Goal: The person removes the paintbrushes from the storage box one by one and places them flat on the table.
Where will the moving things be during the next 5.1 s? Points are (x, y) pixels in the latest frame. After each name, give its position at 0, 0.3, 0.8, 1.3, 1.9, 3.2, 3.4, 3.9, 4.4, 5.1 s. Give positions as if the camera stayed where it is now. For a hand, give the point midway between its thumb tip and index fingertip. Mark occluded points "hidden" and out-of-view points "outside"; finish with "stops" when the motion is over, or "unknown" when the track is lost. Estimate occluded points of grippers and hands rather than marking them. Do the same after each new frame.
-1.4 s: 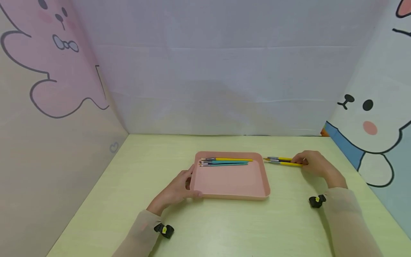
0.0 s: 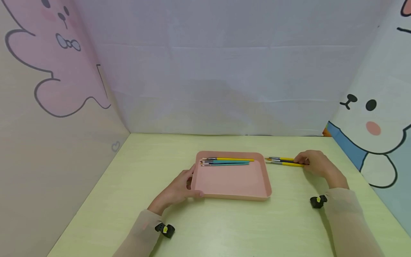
right hand: (299, 164) (299, 162) (293, 158) (282, 154) (266, 154) (231, 162) (228, 163) (226, 165) (227, 167) (229, 166)

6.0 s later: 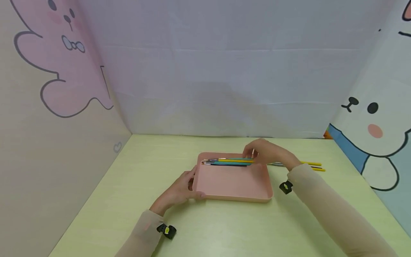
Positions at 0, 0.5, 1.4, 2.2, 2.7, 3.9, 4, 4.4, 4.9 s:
light teal paintbrush: (243, 159) (264, 155) (291, 159) (298, 166) (298, 167) (298, 167) (299, 167) (302, 170) (302, 170)
right hand: (249, 159) (270, 156) (296, 163) (303, 168) (303, 170) (303, 169) (303, 169) (298, 166) (288, 161)

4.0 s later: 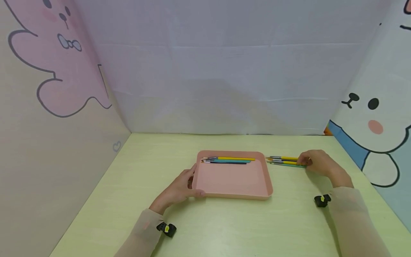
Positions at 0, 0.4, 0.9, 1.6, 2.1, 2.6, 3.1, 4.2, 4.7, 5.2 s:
right hand: (302, 166) (298, 163) (287, 159) (257, 158) (237, 158) (227, 161) (225, 164) stops

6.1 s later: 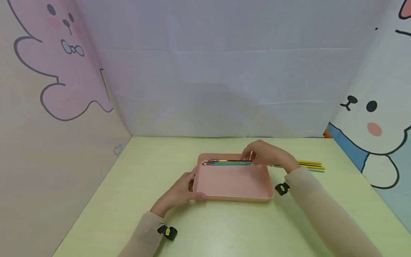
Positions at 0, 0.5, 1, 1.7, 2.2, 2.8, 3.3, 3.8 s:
dark blue paintbrush: (241, 161) (269, 161) (286, 162) (295, 164) (297, 168) stops
right hand: (247, 161) (272, 163) (289, 165) (302, 167) (302, 170) (301, 170) (301, 169) (299, 167)

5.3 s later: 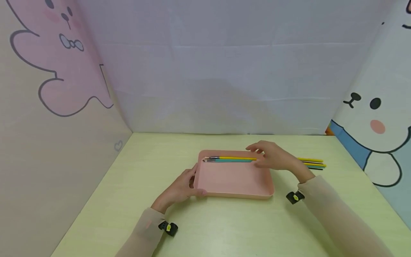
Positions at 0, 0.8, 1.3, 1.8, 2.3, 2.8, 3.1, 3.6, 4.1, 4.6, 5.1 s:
teal paintbrush: (228, 161) (228, 161) (228, 161) (228, 162) (228, 167) (229, 167) (229, 167) (234, 164) (246, 161) (267, 157) (284, 161)
right hand: (250, 157) (227, 161) (226, 164) (225, 165) (227, 166) (228, 165) (229, 165) (234, 163) (249, 159) (268, 159) (286, 163)

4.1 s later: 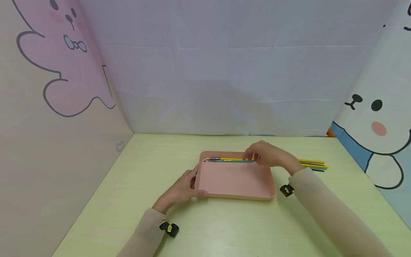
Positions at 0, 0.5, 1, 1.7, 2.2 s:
teal paintbrush: (247, 161) (268, 158) (285, 162) (297, 165) (299, 169)
right hand: (250, 160) (270, 160) (287, 164) (299, 165) (301, 169)

